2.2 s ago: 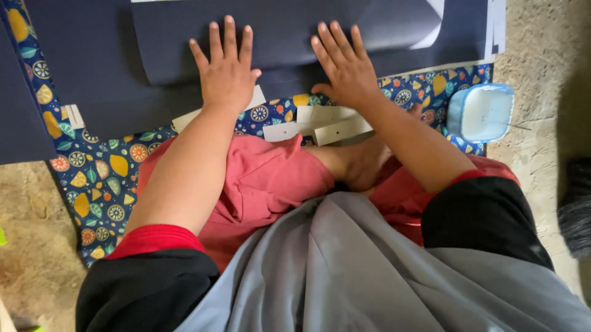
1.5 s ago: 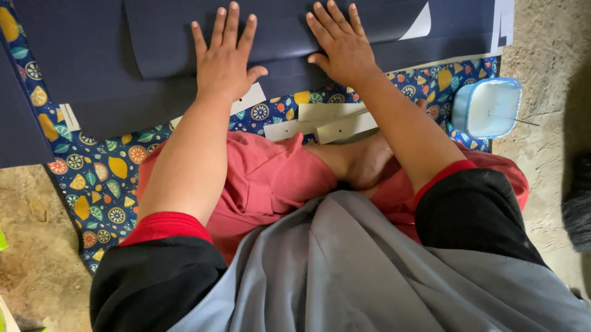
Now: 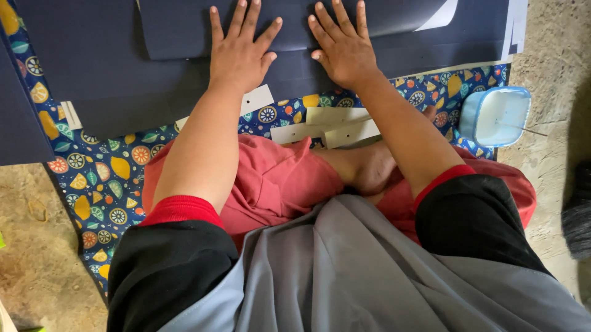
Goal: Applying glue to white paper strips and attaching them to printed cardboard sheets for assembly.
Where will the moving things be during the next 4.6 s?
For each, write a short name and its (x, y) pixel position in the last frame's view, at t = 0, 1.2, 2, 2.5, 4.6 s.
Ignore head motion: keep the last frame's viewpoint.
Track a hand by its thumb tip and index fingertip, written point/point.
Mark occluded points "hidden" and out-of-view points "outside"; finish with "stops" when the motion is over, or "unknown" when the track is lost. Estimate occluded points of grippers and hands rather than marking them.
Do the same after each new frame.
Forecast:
navy POLO printed cardboard sheet: (294, 18) (300, 16) (313, 15) (327, 15) (353, 35)
left hand: (272, 51)/(276, 18) (281, 38)/(281, 19) (284, 40)/(283, 27) (273, 36)/(271, 31) (277, 37)/(279, 31)
right hand: (310, 51)/(310, 15) (315, 41)/(311, 13) (397, 41)/(388, 17) (411, 35)/(420, 20) unknown

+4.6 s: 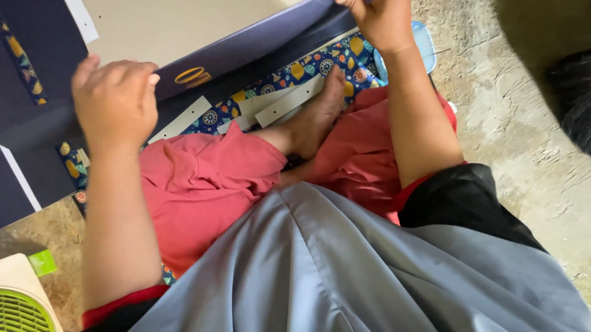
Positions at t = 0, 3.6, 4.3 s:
navy POLO printed cardboard sheet: (222, 41) (194, 54) (191, 56)
left hand: (153, 75)/(153, 70) (273, 52)/(257, 27) (278, 56)/(255, 29)

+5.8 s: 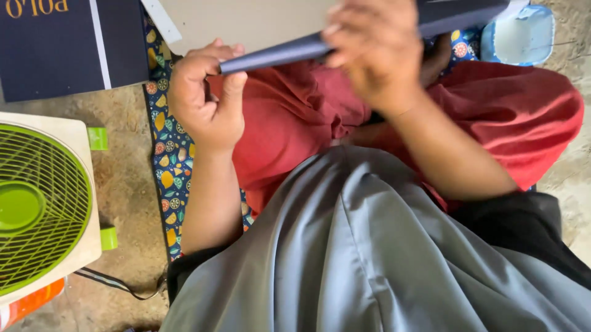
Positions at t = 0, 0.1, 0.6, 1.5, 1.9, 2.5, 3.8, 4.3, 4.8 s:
navy POLO printed cardboard sheet: (277, 32) (273, 32) (267, 39) (271, 35) (280, 42) (278, 40) (263, 43) (267, 27) (259, 32)
left hand: (247, 67)/(223, 65) (252, 70)/(228, 69) (263, 80)/(233, 53) (240, 78)/(220, 79) (239, 85)/(218, 87) (255, 87)/(235, 90) (123, 76)/(77, 80) (260, 47)/(258, 54) (247, 51)/(248, 67)
right hand: (322, 52)/(327, 31) (289, 71)/(295, 46) (275, 66)/(281, 56) (284, 83)/(295, 39) (303, 79)/(310, 59) (258, 85)/(267, 73) (315, 45)/(331, 43) (262, 61)/(272, 47) (283, 53)/(295, 38)

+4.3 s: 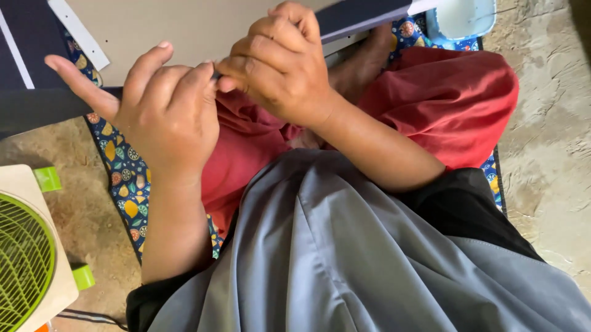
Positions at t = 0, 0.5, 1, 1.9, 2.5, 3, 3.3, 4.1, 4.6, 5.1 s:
navy POLO printed cardboard sheet: (212, 37) (205, 43) (219, 42) (232, 33) (214, 37) (210, 41) (228, 33) (239, 32) (238, 26) (245, 25)
left hand: (211, 58)/(211, 64) (198, 64)/(202, 80) (227, 58)/(221, 64) (161, 68)/(160, 85) (157, 67)/(156, 83) (165, 59)/(172, 68) (220, 47)/(217, 51) (239, 47)/(229, 52) (220, 46)/(216, 61) (218, 49)/(217, 60)
right hand: (210, 76)/(219, 60) (233, 63)/(244, 46) (263, 49)/(276, 44) (345, 11)/(354, 7) (337, 10)/(342, 8) (314, 16)/(318, 15) (311, 24)/(314, 23) (252, 51)/(259, 53) (303, 38)/(311, 3) (307, 23)/(318, 28)

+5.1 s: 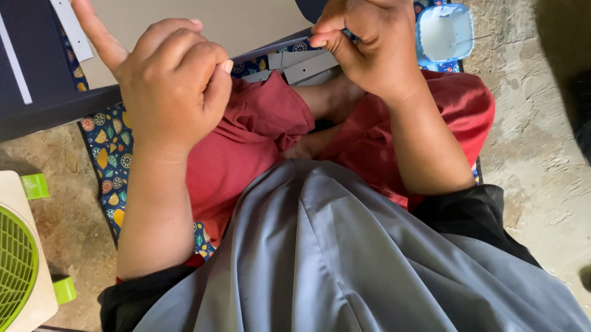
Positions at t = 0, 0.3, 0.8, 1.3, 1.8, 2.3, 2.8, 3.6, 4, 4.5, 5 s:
navy POLO printed cardboard sheet: (249, 30) (264, 29) (257, 41) (252, 32) (261, 40) (224, 45) (223, 44) (232, 56) (200, 58) (209, 42) (198, 59)
left hand: (223, 52)/(222, 62) (260, 46)/(251, 56) (248, 53)/(236, 66) (254, 42)/(244, 59) (252, 41)/(243, 56) (193, 46)/(188, 53) (184, 36)/(184, 52) (211, 38)/(213, 48) (101, 70)/(101, 84) (147, 42)/(116, 24) (125, 96)/(112, 83)
right hand: (306, 30)/(317, 34) (295, 49)/(310, 41) (346, 15)/(349, 27) (261, 45)/(273, 44) (285, 31)/(290, 31) (326, 2)/(327, 4) (310, 3)/(311, 3) (244, 36)/(251, 37) outside/(347, 3) (293, 26)/(312, 18) outside

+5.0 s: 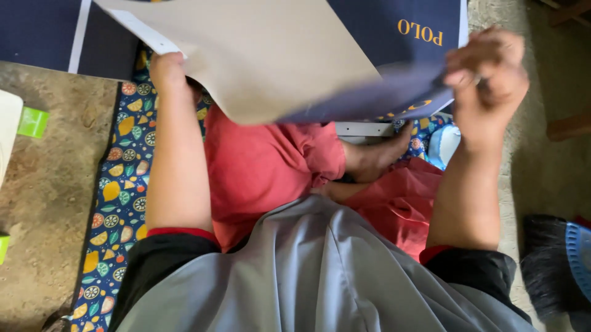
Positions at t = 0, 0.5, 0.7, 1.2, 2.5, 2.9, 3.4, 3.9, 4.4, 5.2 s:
navy POLO printed cardboard sheet: (286, 65) (302, 49) (289, 25) (366, 52) (332, 64) (358, 66) (352, 66) (350, 70) (361, 72) (327, 80)
left hand: (178, 61)/(166, 45) (264, 75)/(234, 48) (311, 87)/(314, 67) outside (224, 43)/outside (328, 88)/(362, 38) (320, 78)/(335, 48) (317, 83)/(326, 60) (329, 78)/(331, 73) (260, 74)/(258, 72)
right hand: (443, 72)/(463, 74) (301, 101)/(335, 49) (290, 89)/(291, 51) (541, 111)/(548, 92) (434, 101)/(453, 81) (424, 107)/(450, 81) (416, 105)/(438, 82) (424, 104)/(432, 94) (401, 91)/(405, 85) (413, 100)/(417, 95)

